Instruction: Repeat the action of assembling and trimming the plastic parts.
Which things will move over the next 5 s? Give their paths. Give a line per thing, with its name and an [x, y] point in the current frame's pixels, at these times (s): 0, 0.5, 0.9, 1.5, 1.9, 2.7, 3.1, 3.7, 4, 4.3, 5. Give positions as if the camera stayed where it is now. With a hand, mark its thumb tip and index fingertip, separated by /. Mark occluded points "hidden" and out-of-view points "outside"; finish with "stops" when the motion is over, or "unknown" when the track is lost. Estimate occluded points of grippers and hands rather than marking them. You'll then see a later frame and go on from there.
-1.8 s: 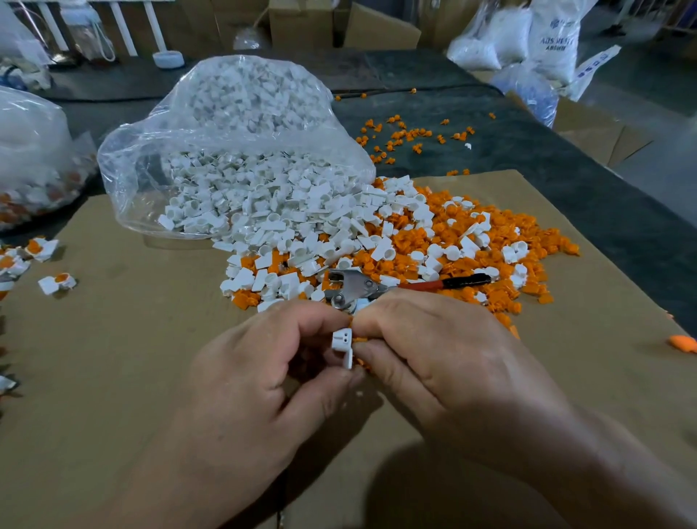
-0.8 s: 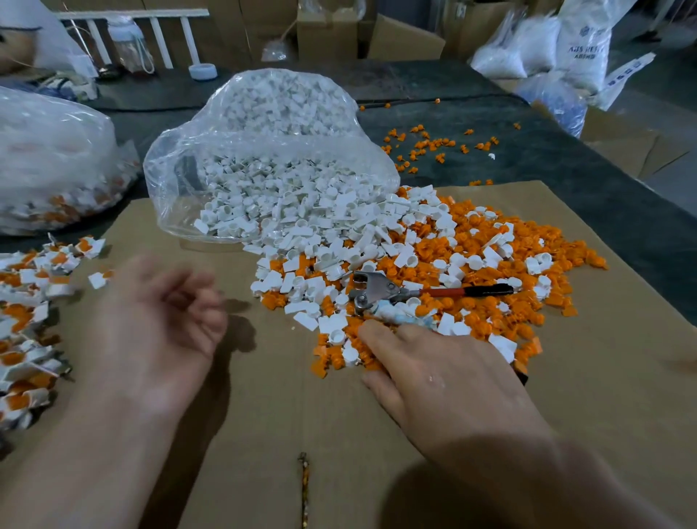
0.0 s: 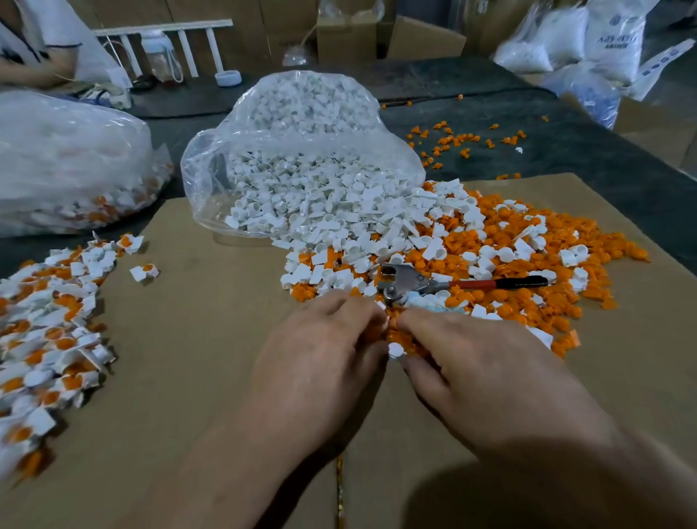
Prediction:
small orange plastic insert: hidden hidden [377, 308] [403, 313] [411, 314] [367, 287] [386, 299] [452, 297] [425, 318] [396, 340] [411, 313]
small orange plastic insert: hidden [421, 306] [432, 306] [424, 313] [434, 309] [461, 212] hidden hidden hidden hidden hidden
left hand: [384, 343]/[383, 327] [372, 310]/[377, 286] [391, 316]/[386, 292] [400, 332]/[396, 313] [407, 335]/[398, 313] [360, 303]/[353, 284] [387, 316]/[368, 303] [323, 310]/[309, 294] [353, 345]/[337, 317] [340, 316]/[332, 292] [324, 288]/[327, 266]
right hand: [397, 342]/[385, 324] [429, 297]/[422, 320] [434, 305]/[410, 289] [426, 310]/[404, 302] [436, 306]/[414, 298] [462, 212]/[452, 215] [381, 302]/[373, 273] [442, 276]/[433, 297] [384, 347]/[387, 354] [374, 346]/[380, 349] [401, 321]/[390, 316]

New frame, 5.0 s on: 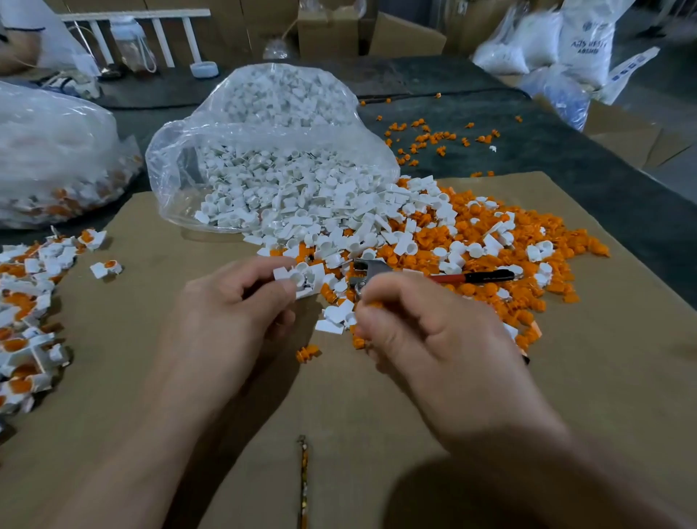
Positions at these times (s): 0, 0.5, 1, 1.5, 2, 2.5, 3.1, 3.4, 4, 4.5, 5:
pliers with red and black handles: [419, 276] [419, 276] [419, 276] [419, 276] [419, 276] [419, 276] [406, 294] [408, 294] [420, 265] [405, 297] [408, 301]
white plastic housing: [284, 275] [303, 318] [347, 316] [346, 313] [351, 318] [351, 317] [345, 309] [335, 302] [322, 286] [309, 276] [310, 277]
small orange plastic insert: [374, 307] [372, 309] [370, 312] [360, 322] [360, 325] [360, 324] [355, 314] [345, 306] [331, 291] [320, 280] [322, 282]
left hand: [291, 283]/[295, 261] [303, 317]/[311, 324] [352, 329]/[351, 312] [354, 328]/[352, 305] [352, 332]/[359, 314] [351, 332]/[360, 315] [357, 324]/[349, 302] [345, 317]/[339, 306] [341, 311]/[326, 285] [323, 299]/[318, 277] [318, 296]/[315, 273]
right hand: [362, 315]/[354, 311] [358, 324]/[365, 359] [372, 324]/[363, 304] [366, 318]/[354, 321] [366, 319]/[354, 320] [362, 329]/[356, 326] [414, 320]/[405, 255] [412, 321]/[415, 258] [425, 290]/[429, 271] [418, 330]/[407, 289] [421, 334]/[403, 283]

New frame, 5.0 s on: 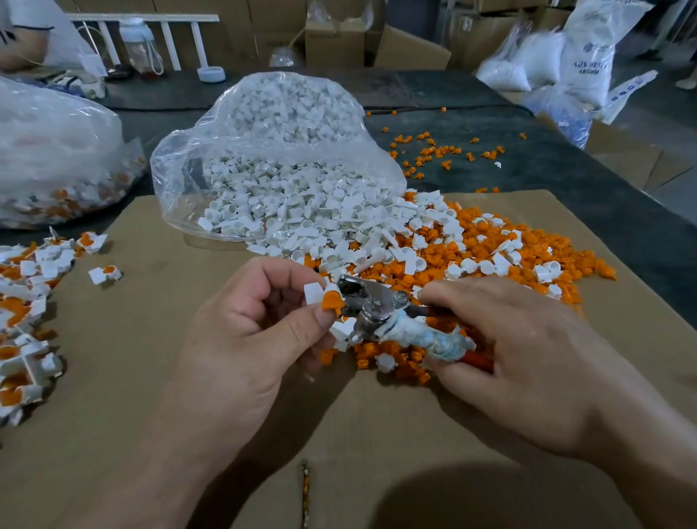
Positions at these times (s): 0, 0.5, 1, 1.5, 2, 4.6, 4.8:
pliers with red and black handles: [423, 325] [418, 328] [418, 333] [417, 336] [417, 314] [413, 307] [413, 307]
white plastic housing: [320, 296] [329, 304] [331, 303] [330, 299] [328, 315] hidden [105, 254]
small orange plastic insert: [332, 301] [340, 310] [343, 311] [342, 308] [337, 319] hidden [113, 256]
left hand: [329, 316]/[325, 291] [341, 317]/[330, 296] [331, 318]/[333, 301] [327, 311]/[330, 299] [322, 332]/[329, 338] [236, 261]/[242, 268] [345, 350]/[332, 322]
right hand: [433, 359]/[413, 302] [432, 365]/[406, 296] [427, 360]/[419, 336] [431, 361]/[456, 367] [399, 340]/[431, 306] [361, 361]/[355, 329] [368, 358]/[363, 335]

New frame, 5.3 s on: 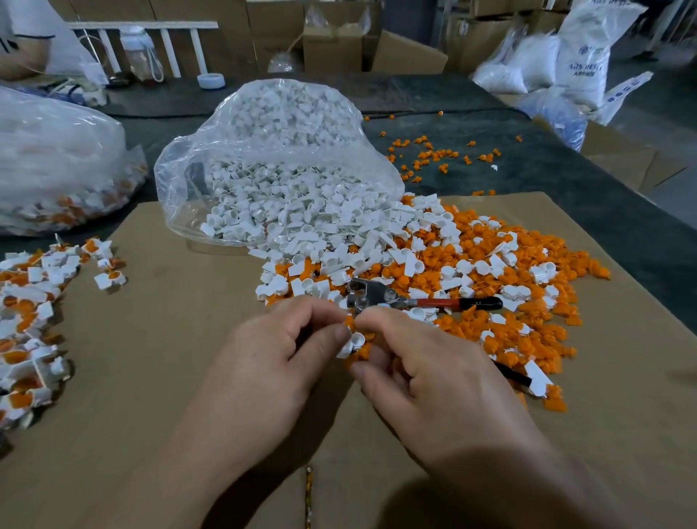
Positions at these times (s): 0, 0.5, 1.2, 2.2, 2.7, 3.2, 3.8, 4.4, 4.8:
small orange plastic insert: [350, 323] [369, 329] [378, 333] [386, 414] hidden hidden hidden hidden hidden
white plastic housing: hidden hidden hidden hidden hidden hidden hidden [350, 345] [327, 334]
left hand: [344, 326]/[351, 318] [354, 340]/[361, 327] [347, 325]/[356, 310] [340, 317]/[349, 321] [347, 329]/[355, 307] [356, 353]/[350, 340] [341, 334]/[353, 333] [352, 347]/[354, 326] [330, 339]/[334, 322]
right hand: [342, 369]/[334, 323] [363, 348]/[356, 329] [374, 352]/[372, 328] [377, 421]/[367, 410] [368, 346]/[374, 287] [351, 363]/[351, 304] [372, 354]/[367, 340] [339, 381]/[344, 343] [338, 374]/[343, 342]

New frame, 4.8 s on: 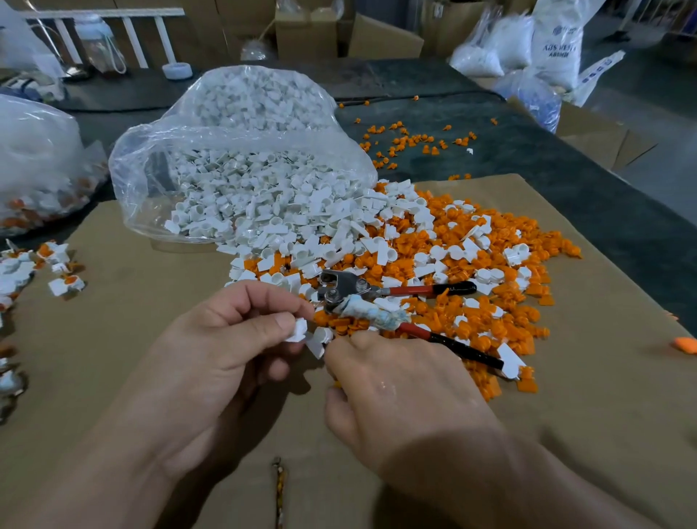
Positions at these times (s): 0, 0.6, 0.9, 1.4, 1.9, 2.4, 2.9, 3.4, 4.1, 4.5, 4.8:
pliers with red and black handles: [388, 302] [388, 302] [388, 302] [388, 302] [388, 302] [388, 302] [388, 302] [374, 305] [374, 305] [395, 256] [378, 297]
white plastic housing: [295, 329] [300, 315] [308, 328] [302, 309] [317, 311] [321, 320] [328, 336] [305, 310] [304, 308] [288, 295] [279, 285]
small orange plastic insert: hidden [358, 321] [364, 322] [354, 315] [351, 309] [334, 330] [338, 339] [316, 317] [315, 314] [300, 298] [292, 289]
left hand: [298, 335]/[303, 317] [298, 312]/[307, 309] [324, 331]/[303, 322] [307, 333]/[300, 332] [322, 334]/[320, 310] [327, 334]/[325, 312] [341, 356]/[339, 338] [324, 325]/[314, 320] [311, 320]/[311, 315] [303, 320]/[295, 301] [294, 314]/[285, 293]
right hand: [306, 370]/[312, 337] [362, 324]/[327, 322] [375, 327]/[332, 301] [352, 305]/[335, 308] [353, 306]/[328, 315] [335, 337]/[333, 347] [340, 346]/[315, 328] [384, 339]/[393, 263] [375, 336]/[381, 281] [416, 304]/[405, 263] [407, 335]/[373, 286]

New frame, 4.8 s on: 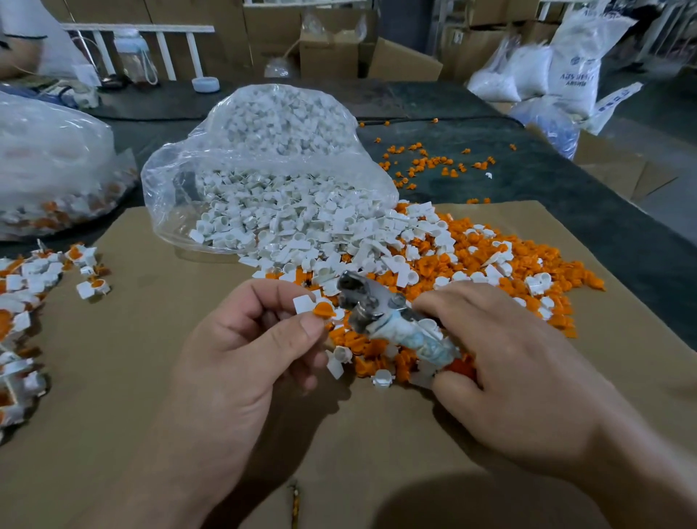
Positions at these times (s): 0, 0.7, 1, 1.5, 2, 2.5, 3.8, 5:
pliers with red and black handles: [409, 324] [401, 342] [404, 348] [405, 354] [400, 338] [377, 314] stops
white plastic housing: [310, 305] [312, 309] [320, 314] [320, 316] [323, 335] [356, 350] [362, 362] hidden
small orange plastic insert: [323, 311] [324, 315] [332, 322] [332, 325] [333, 339] [370, 352] [377, 357] hidden
white plastic housing with flat tab: [400, 441] [400, 441] [400, 441] [400, 441] [400, 441] [400, 441] [400, 441] [394, 369]
left hand: [324, 336]/[315, 313] [328, 335]/[318, 315] [329, 333]/[323, 315] [320, 337]/[326, 324] [326, 343]/[321, 352] [386, 393]/[355, 333] [390, 395]/[390, 342] [225, 269]/[231, 287]
right hand: [434, 363]/[398, 310] [434, 377]/[388, 334] [410, 373]/[385, 340] [409, 369]/[414, 370] [380, 370]/[400, 314] [373, 358]/[372, 351] [368, 364]/[361, 366] [382, 373]/[381, 368]

